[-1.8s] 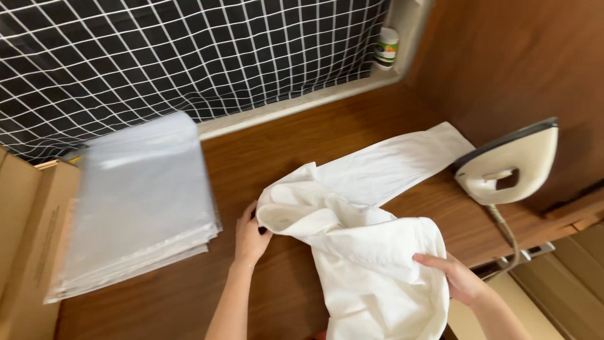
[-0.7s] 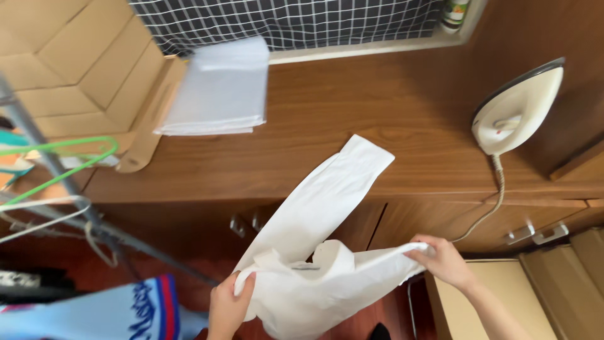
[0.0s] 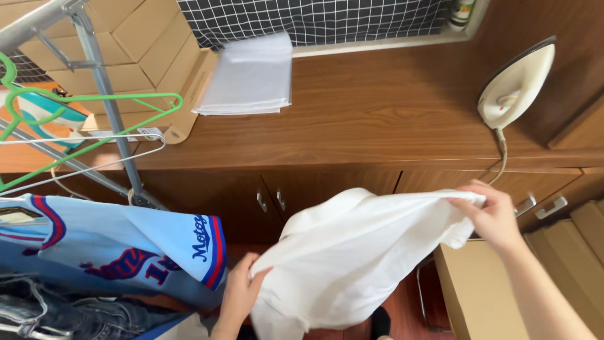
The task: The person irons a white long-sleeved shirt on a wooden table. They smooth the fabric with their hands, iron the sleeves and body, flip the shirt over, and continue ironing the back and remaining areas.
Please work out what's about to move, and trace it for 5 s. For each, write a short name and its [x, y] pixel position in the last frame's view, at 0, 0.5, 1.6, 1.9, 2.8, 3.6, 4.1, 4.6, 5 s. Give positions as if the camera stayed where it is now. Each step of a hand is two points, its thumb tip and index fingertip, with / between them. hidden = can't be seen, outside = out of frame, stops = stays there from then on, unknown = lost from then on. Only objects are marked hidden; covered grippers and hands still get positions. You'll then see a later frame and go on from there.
white long-sleeved shirt: [349, 255] [357, 201] [343, 84] [353, 94] [351, 102] [337, 102] [346, 121] [342, 113] [341, 115]
left hand: [270, 267]/[263, 267] [274, 157]/[267, 156] [291, 37]/[289, 30] [343, 85]/[334, 72] [288, 98]/[283, 91] [208, 64]/[209, 66] [271, 132]/[264, 123] [267, 137]/[265, 140] [267, 136]/[264, 144]
right hand: [451, 200]/[455, 195] [471, 150]/[474, 145] [396, 41]/[403, 48] [391, 52]/[401, 64] [410, 87]/[419, 84] [444, 105]/[452, 109] [461, 137]/[484, 143] [503, 68]/[514, 54] [447, 103]/[468, 90]

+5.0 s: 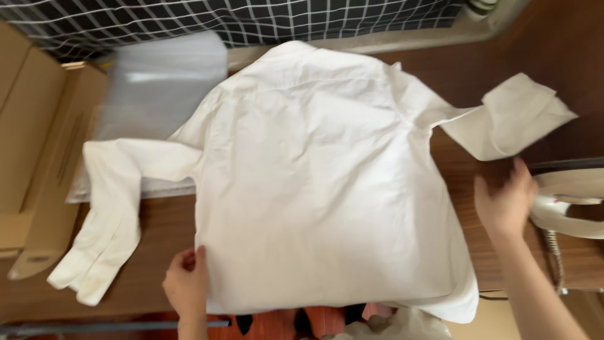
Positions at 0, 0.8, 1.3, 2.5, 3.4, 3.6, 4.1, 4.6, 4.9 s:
white long-sleeved shirt: [316, 184] [318, 194] [329, 174] stops
cream corded iron: [571, 201] [571, 201] [571, 201] [571, 201] [601, 194] [581, 246] [383, 138] [330, 98] [382, 107]
left hand: [199, 250]/[199, 255] [207, 270]/[195, 253] [249, 184]/[240, 164] [273, 144]/[260, 125] [269, 148]/[257, 132] [268, 148]/[257, 130] [311, 99]/[306, 78] [303, 98]/[305, 83] [303, 98]/[304, 83]
right hand: [481, 180]/[516, 162] [449, 244]/[459, 223] [386, 161]/[392, 139] [429, 136]/[430, 117] [597, 224]/outside [601, 247]/outside [397, 117]/[402, 121] [331, 79]/[345, 70] [386, 83]/[405, 78]

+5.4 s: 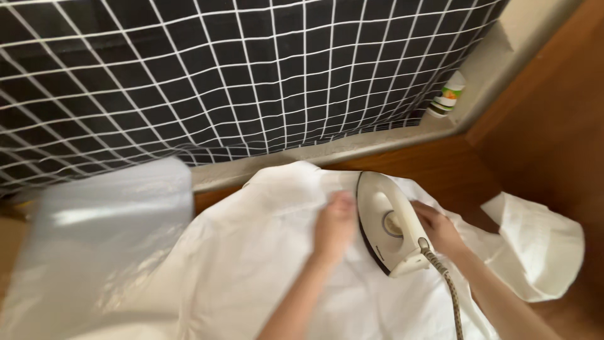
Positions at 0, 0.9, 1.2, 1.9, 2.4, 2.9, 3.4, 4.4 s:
cream corded iron: [389, 222] [315, 230] [307, 229] [370, 291] [435, 286] [428, 281] [352, 297] outside
left hand: [352, 204]/[353, 199] [322, 213]/[314, 220] [282, 261]/[279, 241] [292, 265]/[281, 240] [300, 261]/[290, 244] [464, 270]/[442, 275] [374, 283]/[360, 285] outside/[313, 309]
right hand: [409, 213]/[404, 207] [413, 212]/[407, 201] [299, 224]/[313, 205] [373, 288]/[373, 276] [483, 269]/[460, 258] [468, 293]/[458, 275] [463, 286]/[453, 271] outside

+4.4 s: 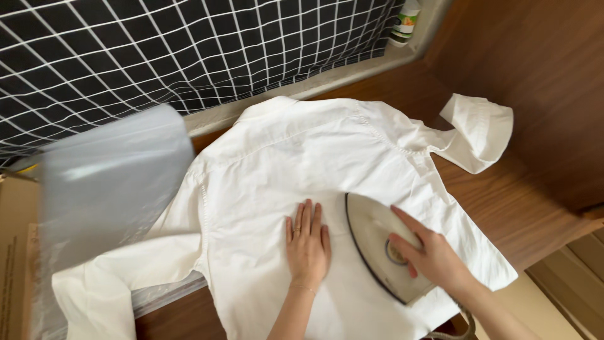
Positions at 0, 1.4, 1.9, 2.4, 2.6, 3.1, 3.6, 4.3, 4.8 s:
cream corded iron: [387, 247] [393, 236] [373, 251] [411, 316] [440, 296] [498, 264] [493, 263] [420, 288] [292, 193]
left hand: [324, 227]/[319, 205] [415, 217]/[418, 231] [343, 254]/[335, 240] [340, 261]/[336, 237] [340, 261]/[338, 238] [342, 257]/[343, 243] [519, 242]/[518, 256] [424, 265]/[423, 274] [298, 165]/[300, 181]
right hand: [394, 237]/[392, 209] [478, 234]/[465, 222] [412, 231]/[413, 199] [422, 310]/[418, 320] [455, 286]/[452, 266] [538, 237]/[507, 237] [515, 266]/[506, 248] [495, 241]/[486, 235] [339, 172]/[328, 158]

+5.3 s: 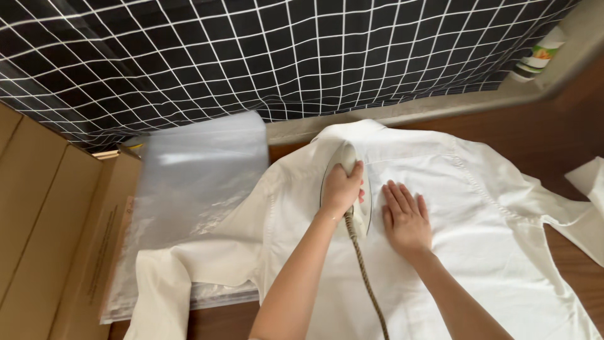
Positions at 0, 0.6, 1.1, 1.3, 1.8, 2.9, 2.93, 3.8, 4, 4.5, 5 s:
cream corded iron: [345, 189] [287, 204] [285, 204] [319, 199] [362, 192] [306, 273] [305, 274] [305, 274] [375, 278] outside outside
left hand: [362, 163]/[357, 174] [279, 174]/[281, 188] [270, 204]/[266, 192] [276, 205]/[269, 195] [352, 163]/[349, 171] [280, 263]/[282, 251] [276, 264]/[279, 252] [329, 249]/[328, 240] [392, 257]/[385, 254] outside/[349, 327] outside
right hand: [385, 209]/[384, 187] [387, 208]/[385, 187] [277, 198]/[292, 169] [314, 193]/[329, 166] [403, 206]/[403, 190] [396, 224]/[398, 208] [384, 226]/[388, 210] [428, 251]/[422, 231] [429, 268]/[426, 243] [431, 266]/[426, 242] [425, 261]/[425, 239]

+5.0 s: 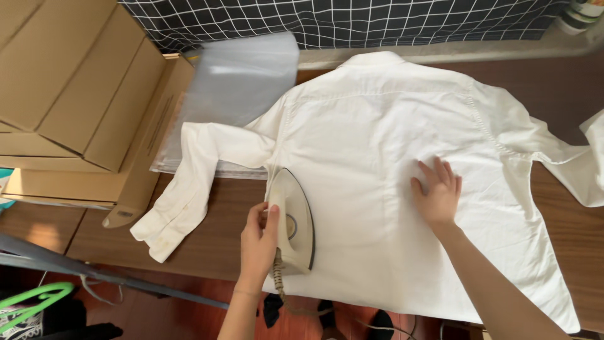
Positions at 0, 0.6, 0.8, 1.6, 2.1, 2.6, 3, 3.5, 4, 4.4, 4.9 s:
cream corded iron: [290, 222] [282, 229] [328, 229] [360, 238] [350, 286] [274, 271] [268, 274] [341, 257] [426, 269] outside outside
left hand: [274, 208]/[273, 206] [269, 210]/[268, 205] [282, 214]/[273, 207] [383, 225]/[375, 233] [361, 279]/[356, 288] [262, 260]/[255, 248] [237, 228]/[243, 217] [289, 230]/[284, 207] [288, 226]/[285, 203] [315, 222]/[304, 199] [342, 210]/[334, 189]
right hand: [414, 181]/[419, 163] [279, 223]/[294, 191] [336, 221]/[355, 194] [429, 236]/[429, 215] [431, 234]/[432, 212] [427, 233]/[436, 212] [247, 281]/[266, 236] [346, 260]/[364, 230] [441, 292]/[441, 272] outside outside

